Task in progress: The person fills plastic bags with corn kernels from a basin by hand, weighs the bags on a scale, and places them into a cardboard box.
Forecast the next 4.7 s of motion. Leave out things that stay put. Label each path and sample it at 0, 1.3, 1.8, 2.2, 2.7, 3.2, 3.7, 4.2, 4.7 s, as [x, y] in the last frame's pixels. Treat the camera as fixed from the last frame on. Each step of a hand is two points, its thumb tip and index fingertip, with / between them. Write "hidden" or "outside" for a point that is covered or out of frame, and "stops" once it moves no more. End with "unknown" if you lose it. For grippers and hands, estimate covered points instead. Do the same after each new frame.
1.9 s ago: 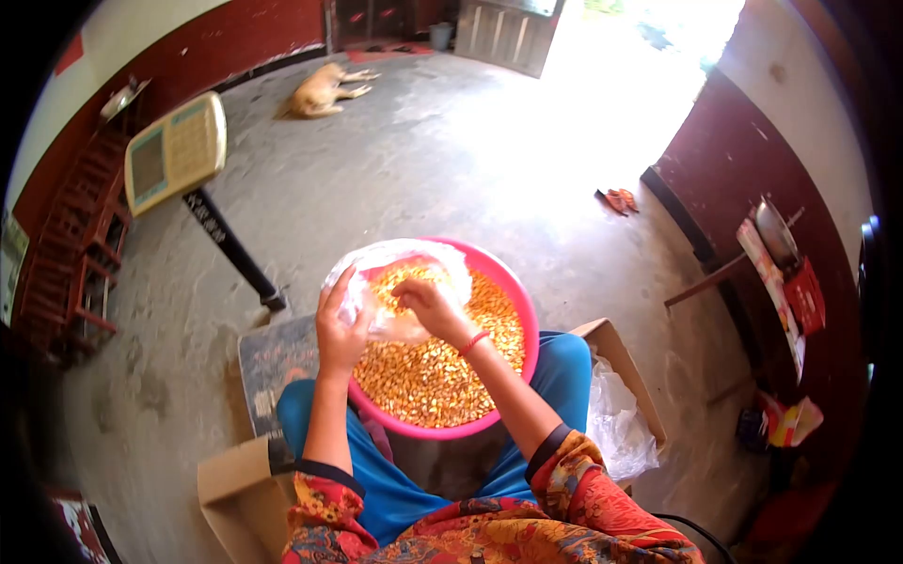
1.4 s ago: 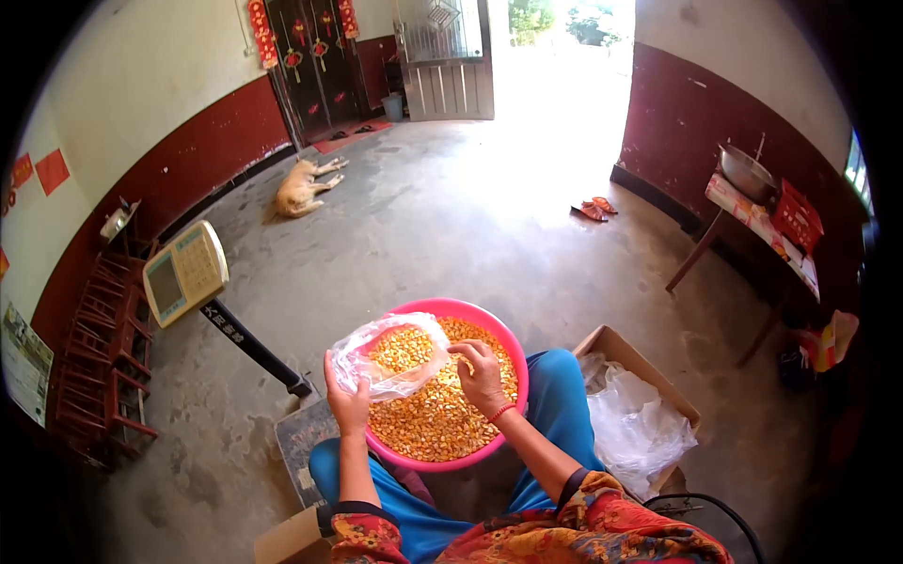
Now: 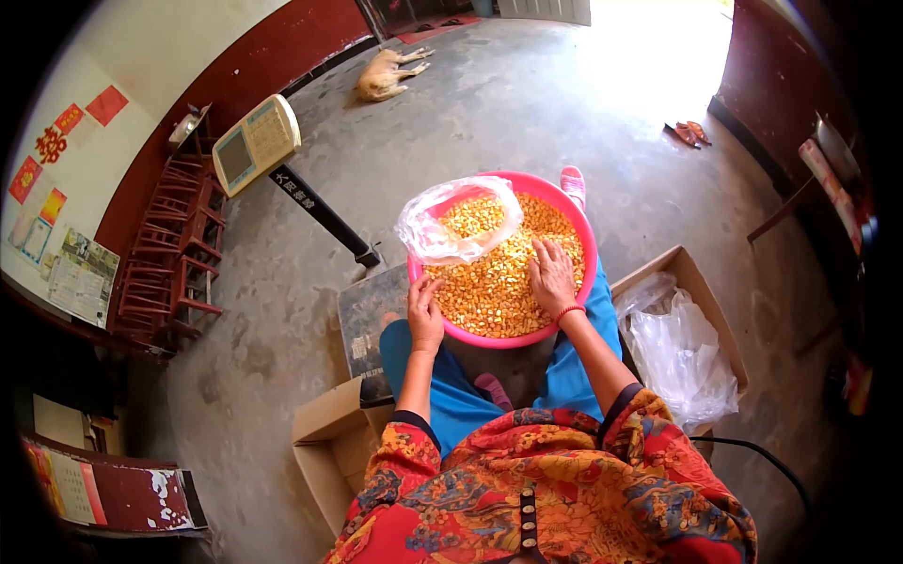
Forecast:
clear plastic bag of corn kernels: [461, 221] [463, 223] [458, 238] [464, 240] [472, 247] stops
left hand: [430, 300]/[441, 282] [419, 232]/[412, 227] [428, 238]/[428, 234] [418, 249]/[424, 246] [427, 272]/[433, 266] [422, 274]/[436, 271] [428, 275]/[435, 271] [432, 276]/[441, 272] [427, 277]/[438, 279]
right hand: [532, 262]/[537, 242] [544, 225]/[537, 228] [483, 181]/[475, 186] [488, 216]/[480, 213] [544, 237]/[541, 226] [511, 253]/[510, 238] [541, 218]/[536, 223] [500, 184]/[491, 189] [505, 206]/[506, 191]

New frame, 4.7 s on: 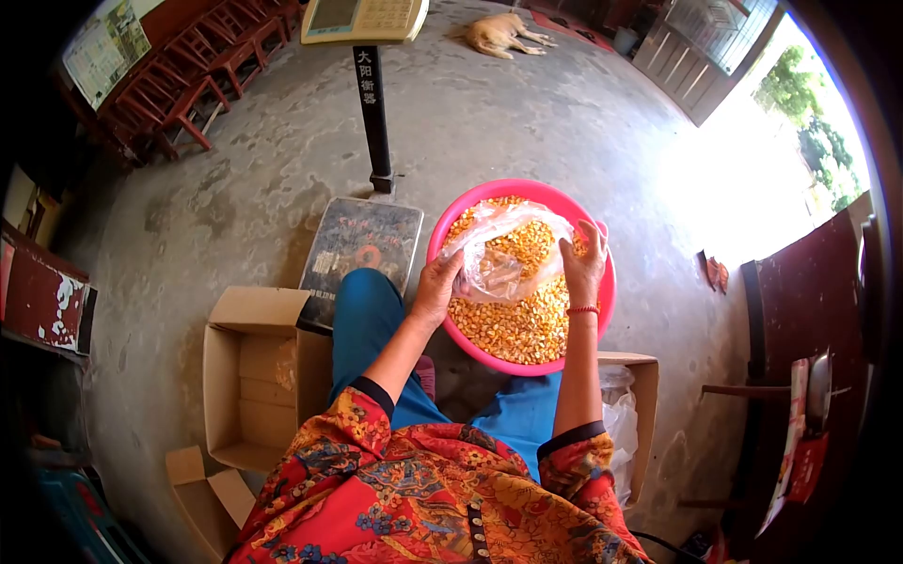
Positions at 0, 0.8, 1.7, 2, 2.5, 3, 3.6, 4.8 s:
clear plastic bag of corn kernels: [508, 252] [543, 237] [396, 157] [357, 204] [362, 240] stops
left hand: [459, 255]/[466, 263] [575, 211]/[565, 228] [374, 63]/[378, 65] [343, 157]/[345, 159] [357, 253]/[345, 245] [444, 293]/[440, 291] [419, 293]/[424, 289] [338, 223]/[336, 227]
right hand: [568, 239]/[578, 227] [562, 244]/[563, 219] [567, 314]/[566, 306] [561, 317]/[558, 312] [561, 315]/[560, 310] [558, 317]/[558, 306] [559, 315]/[561, 301] [560, 315]/[558, 311]

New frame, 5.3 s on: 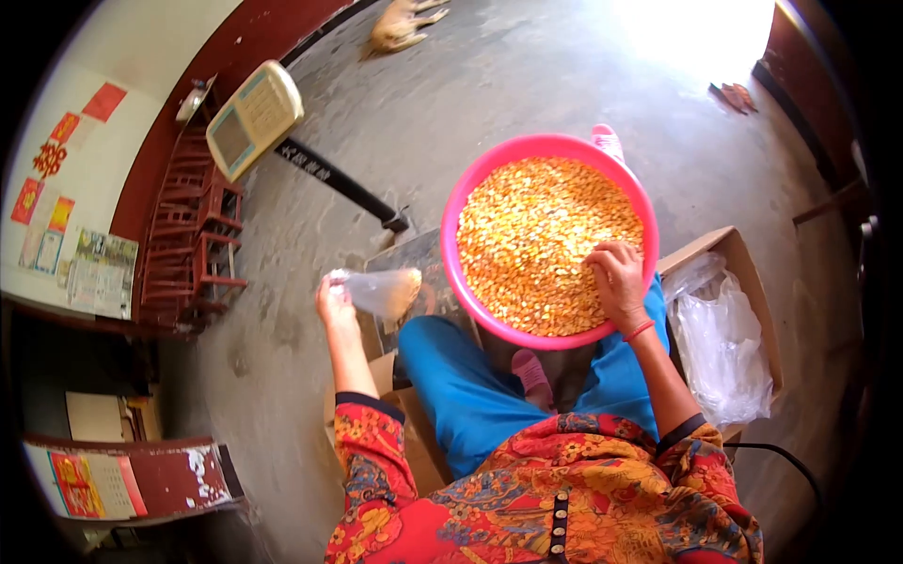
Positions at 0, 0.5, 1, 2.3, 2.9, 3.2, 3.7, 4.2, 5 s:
clear plastic bag of corn kernels: [384, 292] [340, 255] [507, 219] [502, 253] [502, 248] [528, 257] [530, 253] [520, 242] [534, 228]
left hand: [326, 276]/[328, 277] [222, 191]/[226, 187] [405, 157]/[414, 152] [463, 252]/[456, 224] [457, 233]/[456, 224] [502, 252]/[504, 252] [475, 238]/[490, 242] [453, 247]/[464, 246] [456, 227]/[469, 227]
right hand: [600, 263]/[595, 264] [601, 264]/[596, 264] [600, 265]/[596, 259] [527, 255]/[520, 224] [526, 241]/[524, 221] [525, 241]/[527, 244] [530, 251]/[527, 255] [574, 184]/[566, 163] [571, 152]/[557, 160]

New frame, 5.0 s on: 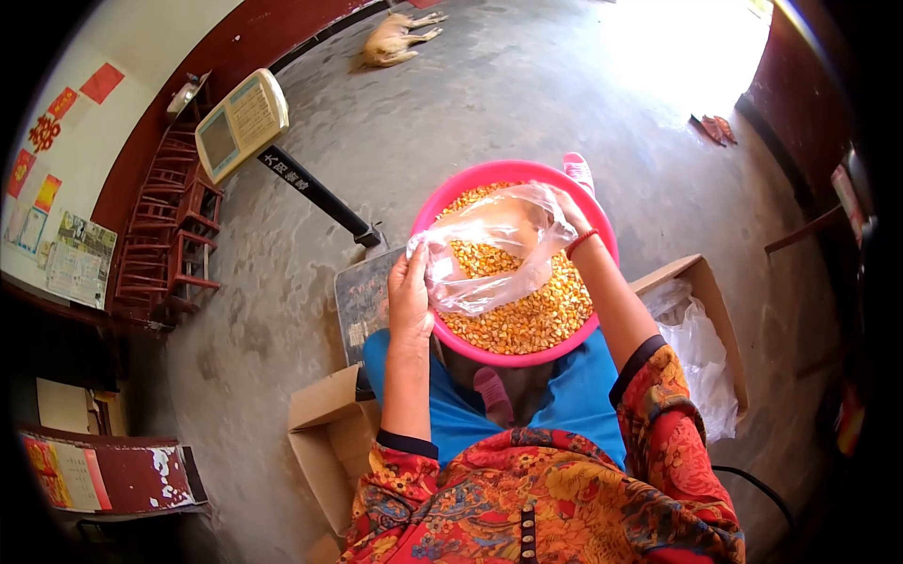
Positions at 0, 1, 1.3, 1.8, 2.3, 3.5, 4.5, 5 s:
clear plastic bag of corn kernels: [494, 250] [473, 250] [480, 246] [470, 251] [484, 260] [487, 243] [496, 253] [487, 254]
left hand: [420, 245]/[432, 246] [425, 240]/[435, 235] [450, 257]/[447, 254] [418, 253]/[430, 250] [415, 266]/[425, 264] [440, 267]/[455, 269] [418, 264]/[426, 256] [430, 272]/[432, 260]
right hand: [538, 179]/[524, 185] [486, 235]/[474, 230] [506, 240]/[486, 202] [501, 255]/[488, 201] [529, 274]/[531, 275] [508, 224]/[506, 179] [530, 229]/[530, 214] [536, 222]/[531, 217]

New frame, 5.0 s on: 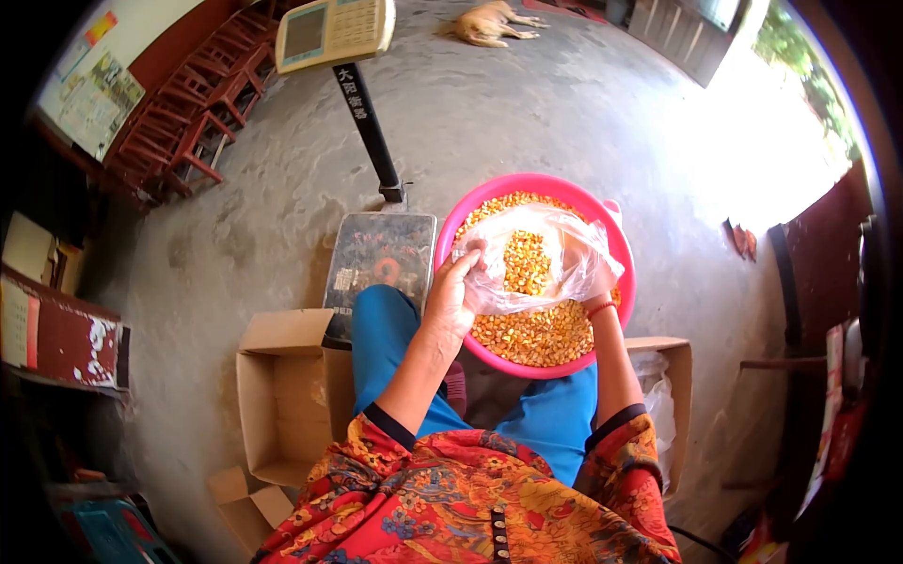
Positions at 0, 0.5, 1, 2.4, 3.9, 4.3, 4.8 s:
clear plastic bag of corn kernels: [536, 259] [527, 258] [511, 264] [525, 270] [334, 234] [345, 265] [355, 250]
left hand: [476, 252]/[481, 242] [482, 245]/[486, 233] [486, 240]/[491, 224] [524, 217]/[525, 200] [324, 217]/[334, 223] [337, 261]/[340, 262] [356, 241]/[332, 221]
right hand: [574, 250]/[570, 243] [627, 159]/[617, 170] [526, 237]/[523, 221] [611, 258]/[612, 196] [582, 317]/[589, 295] stops

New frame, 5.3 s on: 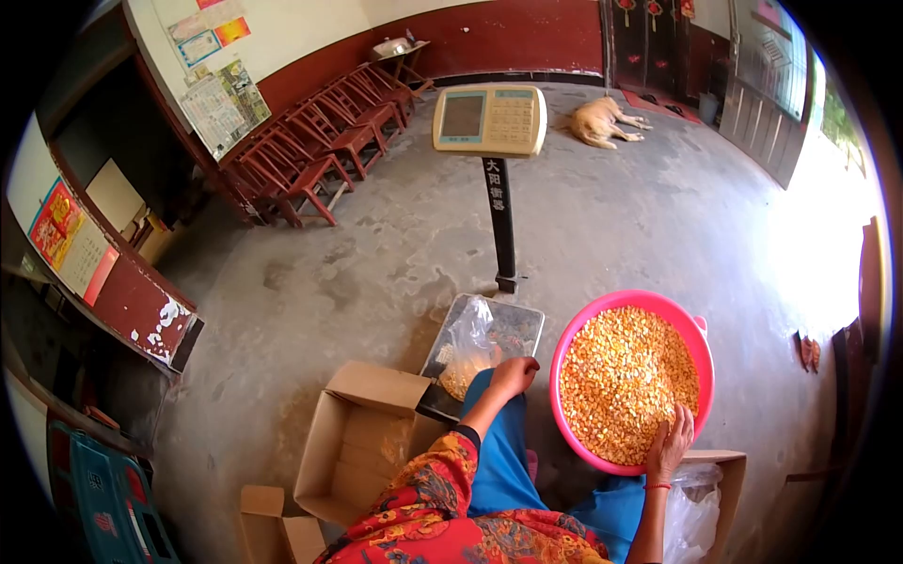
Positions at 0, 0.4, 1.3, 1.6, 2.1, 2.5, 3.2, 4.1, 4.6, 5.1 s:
clear plastic bag of corn kernels: [467, 355] [467, 355] [467, 355] [497, 333] [490, 344] [461, 340] [374, 413] [399, 421] [392, 426] hidden
left hand: [534, 369]/[536, 368] [547, 365]/[551, 351] [491, 343]/[445, 324] [495, 351]/[487, 345] [495, 350]/[490, 347] [452, 330]/[460, 336] [332, 382]/[339, 391] [406, 425]/[408, 430] [391, 447]/[398, 434] [398, 433]/[415, 443]

